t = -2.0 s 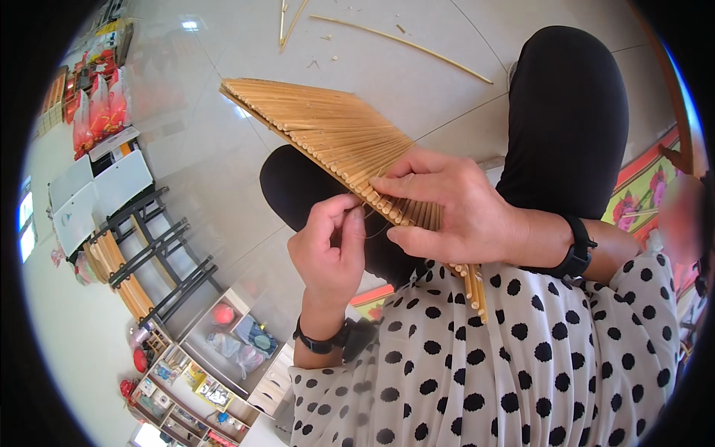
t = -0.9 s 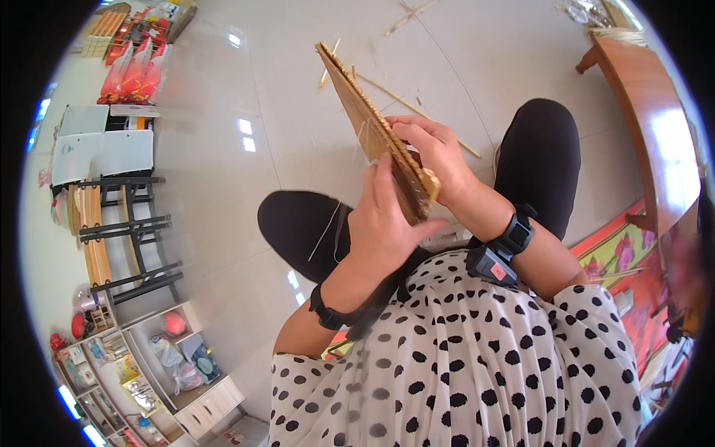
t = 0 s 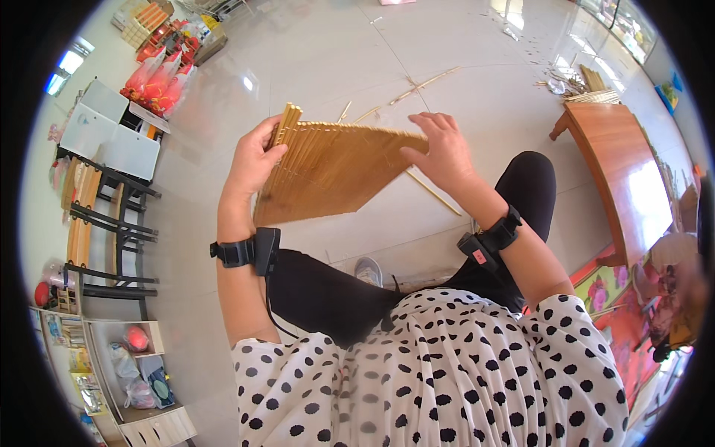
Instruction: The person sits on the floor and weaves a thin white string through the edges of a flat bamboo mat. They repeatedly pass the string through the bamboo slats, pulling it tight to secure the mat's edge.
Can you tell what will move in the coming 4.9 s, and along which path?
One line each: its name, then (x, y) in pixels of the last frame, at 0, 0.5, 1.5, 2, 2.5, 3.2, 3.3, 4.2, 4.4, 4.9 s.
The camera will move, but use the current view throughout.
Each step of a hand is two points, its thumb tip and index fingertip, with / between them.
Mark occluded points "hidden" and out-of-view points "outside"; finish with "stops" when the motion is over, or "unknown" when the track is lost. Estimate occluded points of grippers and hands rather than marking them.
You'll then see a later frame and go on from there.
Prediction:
flat bamboo mat: (333, 168) (347, 178) (417, 197) (425, 193) (419, 195) (403, 195) (404, 194) (393, 193) stops
thin white string with needle: hidden hidden (431, 154) (416, 149) (361, 156) (337, 191) (335, 191) (386, 171) (370, 167) (326, 193)
left hand: (283, 147)/(287, 120) (320, 118)/(333, 87) (427, 154)/(426, 153) (405, 147)/(404, 151) (270, 150)/(273, 154) (409, 171)/(408, 164) (409, 170)/(406, 165) (382, 160)/(388, 166) (346, 156)/(351, 156) (385, 173)/(383, 172)
right hand: (407, 147)/(416, 118) (388, 170)/(396, 169) (434, 153)/(442, 171) (441, 156)/(454, 172) (441, 151)/(452, 170) (417, 157)/(431, 172) (417, 156)/(431, 172) (399, 166)/(410, 175) (407, 164)/(418, 173) (412, 171)/(419, 168)

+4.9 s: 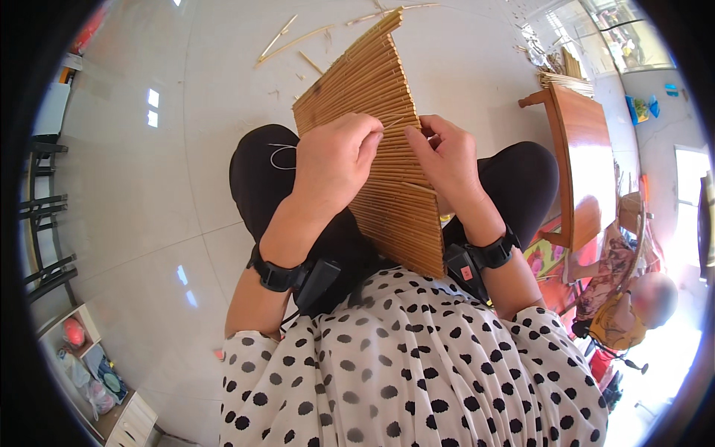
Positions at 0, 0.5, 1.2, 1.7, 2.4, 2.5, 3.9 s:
flat bamboo mat: (378, 151) (376, 148) (377, 149) (377, 150) (320, 161) (319, 162) (320, 154)
thin white string with needle: (284, 154) (281, 158) (279, 159) (271, 164) (301, 202) (299, 202) (315, 217)
left hand: (380, 133)/(376, 132) (375, 127)/(375, 127) (373, 133)/(372, 133) (368, 134)/(363, 139) (294, 205)/(301, 191) (292, 207)/(299, 192) (306, 195)/(302, 195)
right hand: (408, 133)/(413, 128) (406, 136)/(411, 131) (404, 138)/(409, 133) (401, 140)/(406, 135) (341, 209)/(344, 176) (341, 212)/(344, 179) (341, 212)/(347, 185)

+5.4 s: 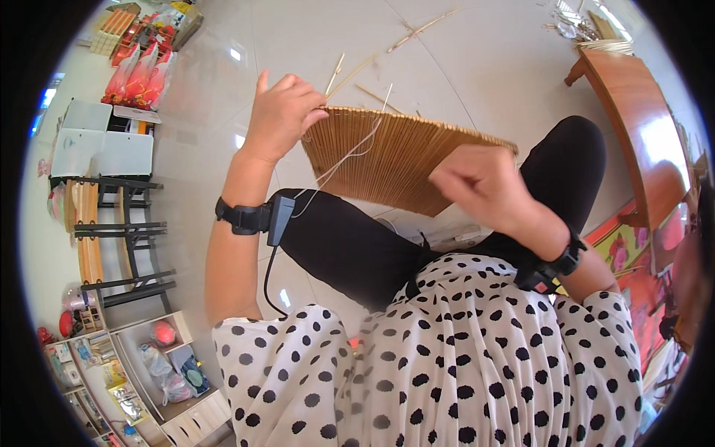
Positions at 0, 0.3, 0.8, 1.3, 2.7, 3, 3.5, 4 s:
flat bamboo mat: (391, 156) (400, 156) (435, 105) (447, 143) (450, 151) (437, 152) (445, 150) (437, 145)
thin white string with needle: (349, 156) (394, 154) (414, 147) (433, 140) (370, 156) (402, 164) (449, 153) (459, 149)
left hand: (320, 116)/(318, 107) (354, 103)/(345, 101) (429, 182)/(424, 164) (445, 156)/(447, 149) (208, 186)/(212, 184) (323, 156)/(320, 148) (424, 156)/(427, 156) (453, 161)/(449, 151)
right hand: (435, 173)/(436, 173) (424, 91)/(417, 134) (436, 81)/(439, 106) (451, 125)/(470, 149) (472, 168)/(488, 172) (462, 171)/(473, 154) (466, 171)/(482, 140) (464, 172)/(477, 132)

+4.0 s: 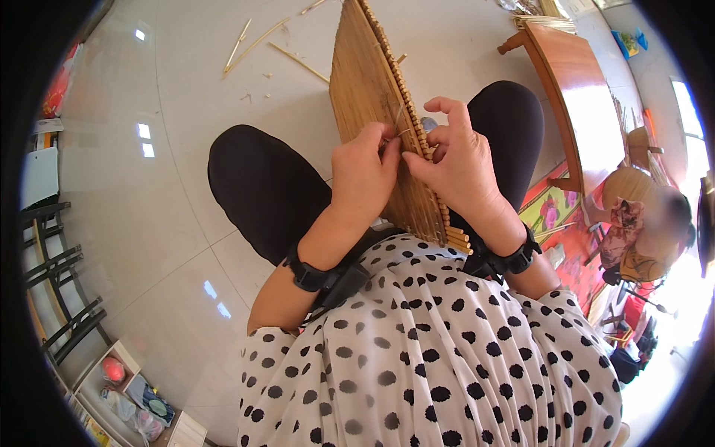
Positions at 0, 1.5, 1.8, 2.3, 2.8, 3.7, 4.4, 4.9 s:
flat bamboo mat: (378, 125) (377, 130) (374, 125) (372, 123) (375, 121) (358, 119) (351, 105) (353, 102)
thin white string with needle: (402, 129) (365, 127) (396, 128) (397, 128) (399, 131) (358, 152) (333, 171) (337, 168)
left hand: (395, 143)/(390, 130) (320, 135)/(325, 117) (372, 150)/(377, 138) (372, 148)/(379, 138) (373, 152)/(379, 142) (331, 161)/(328, 158) (312, 180)/(319, 167) (316, 174)/(326, 161)
right hand: (412, 159)/(431, 110) (423, 148)/(435, 146) (419, 148)/(421, 132) (420, 152)/(420, 135) (418, 155)/(421, 133) (387, 168)/(387, 142) (373, 182)/(369, 148) (377, 181)/(371, 146)

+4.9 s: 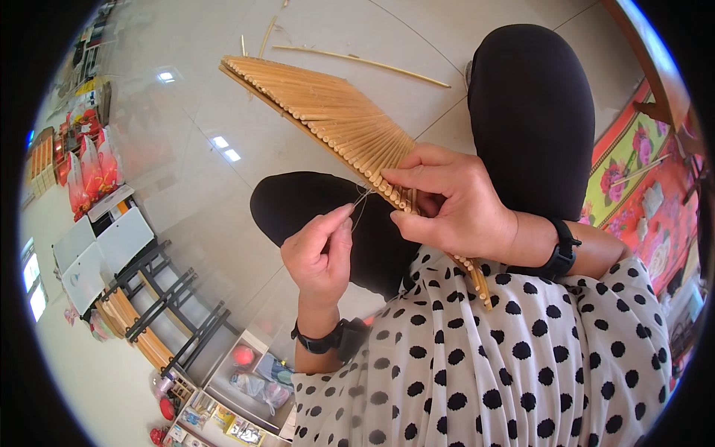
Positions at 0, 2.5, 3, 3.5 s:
flat bamboo mat: (346, 134) (375, 124) (378, 127) (372, 144)
right hand: (402, 214)/(384, 176) (409, 187)/(398, 155) (410, 188)/(397, 155) (416, 185)/(405, 151)

